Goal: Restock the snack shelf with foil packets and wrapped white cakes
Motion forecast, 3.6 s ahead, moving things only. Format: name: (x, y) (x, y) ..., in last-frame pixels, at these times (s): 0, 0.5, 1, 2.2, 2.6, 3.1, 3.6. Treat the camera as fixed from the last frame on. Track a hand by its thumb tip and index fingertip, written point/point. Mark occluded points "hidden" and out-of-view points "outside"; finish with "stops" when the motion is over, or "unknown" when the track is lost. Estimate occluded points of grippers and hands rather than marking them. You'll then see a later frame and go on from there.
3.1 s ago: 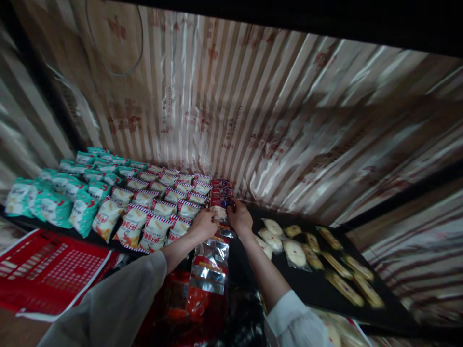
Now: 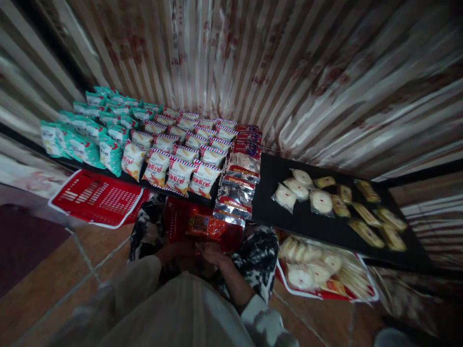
red and silver foil packet: hidden hidden (195, 253) (267, 198) (252, 171) (247, 168) (242, 168)
left hand: (200, 252)/(196, 256) (191, 262)/(196, 260) unknown
right hand: (196, 243)/(195, 248) (197, 243)/(195, 246) (199, 261)/(192, 255) unknown

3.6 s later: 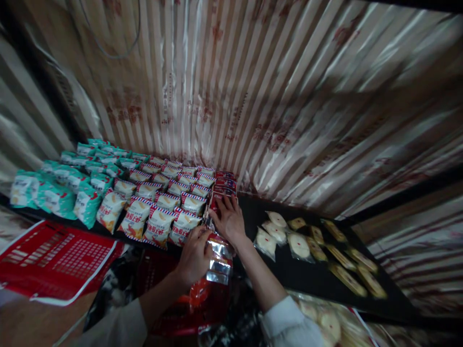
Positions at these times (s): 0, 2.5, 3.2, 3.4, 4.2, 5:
red and silver foil packet: hidden hidden (178, 328) (187, 280) (224, 281) (244, 215)
right hand: (211, 211)/(218, 199) (182, 344)/(176, 329) (182, 324)/(177, 331) (195, 310)/(190, 307) (237, 291)/(230, 278) (256, 213)/(258, 203)

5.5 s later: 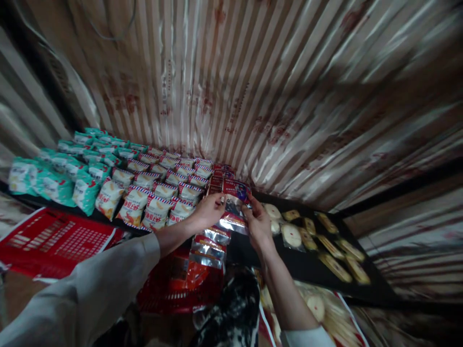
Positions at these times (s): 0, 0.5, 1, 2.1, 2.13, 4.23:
red and silver foil packet: (234, 205) (230, 189) (241, 178) (250, 218) (250, 218) (220, 200)
left hand: (222, 206)/(226, 195) (220, 198)/(226, 192) (210, 198)/(217, 193) (218, 205)/(219, 195) (218, 204)/(219, 194) (216, 174)/(218, 179)
right hand: (243, 203)/(247, 193) (237, 187)/(241, 180) (249, 177)/(255, 171) (262, 216)/(267, 208) (262, 216)/(267, 208) (229, 194)/(231, 187)

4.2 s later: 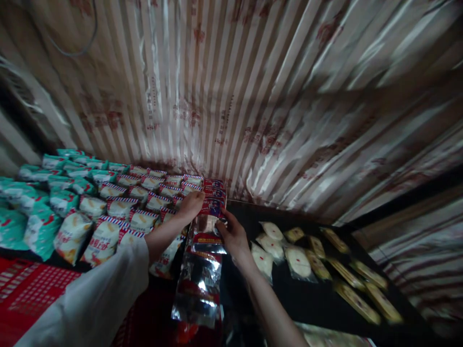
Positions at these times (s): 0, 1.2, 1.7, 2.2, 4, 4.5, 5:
left hand: (202, 195)/(206, 200) (211, 231)/(213, 216) (215, 268)/(219, 239) (210, 266)/(216, 237) (205, 268)/(211, 238) (203, 272)/(210, 239) (144, 278)/(159, 254)
right hand: (218, 220)/(220, 209) (234, 228)/(231, 220) (226, 232)/(210, 233) unknown

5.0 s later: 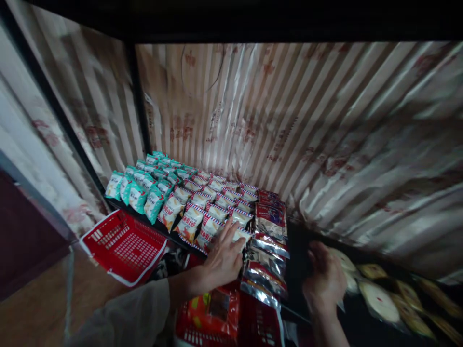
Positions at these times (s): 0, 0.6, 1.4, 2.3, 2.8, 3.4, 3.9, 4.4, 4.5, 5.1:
left hand: (237, 255)/(247, 241) (187, 232)/(196, 222) (176, 213)/(185, 205) (179, 214)/(187, 204) (180, 214)/(186, 204) (180, 214)/(186, 204) (179, 214)/(185, 205) (185, 241)/(194, 234) (187, 242)/(196, 235) (185, 236)/(191, 231)
right hand: (324, 253)/(317, 247) (242, 224)/(244, 218) (198, 184)/(195, 181) (193, 180)/(191, 181) (204, 178)/(202, 175) (200, 177)/(200, 174) (213, 185)/(212, 184) (206, 197)/(206, 192) (205, 196)/(205, 190) (202, 193)/(200, 193)

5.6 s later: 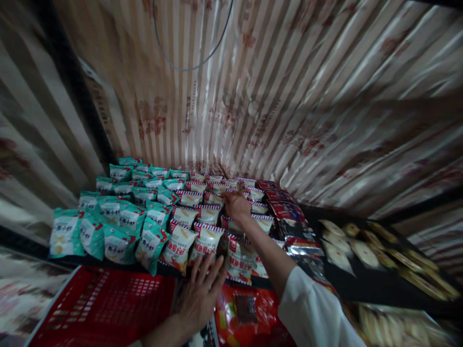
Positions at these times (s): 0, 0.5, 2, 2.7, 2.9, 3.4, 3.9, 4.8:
white snack bag with striped edges: (241, 259) (241, 259) (241, 259) (232, 254) stops
left hand: (218, 285)/(227, 270) (218, 281)/(221, 267) (214, 299)/(222, 288) (210, 295)/(219, 280) (211, 294)/(220, 278) (212, 293)/(221, 281) (230, 298)/(237, 289) (229, 291)/(237, 279)
right hand: (225, 198)/(222, 197) (214, 196)/(213, 198) (272, 266)/(269, 252) (243, 280)/(247, 257) (242, 277)/(254, 255) (240, 276)/(250, 255) (265, 268)/(264, 248) (230, 222)/(225, 219)

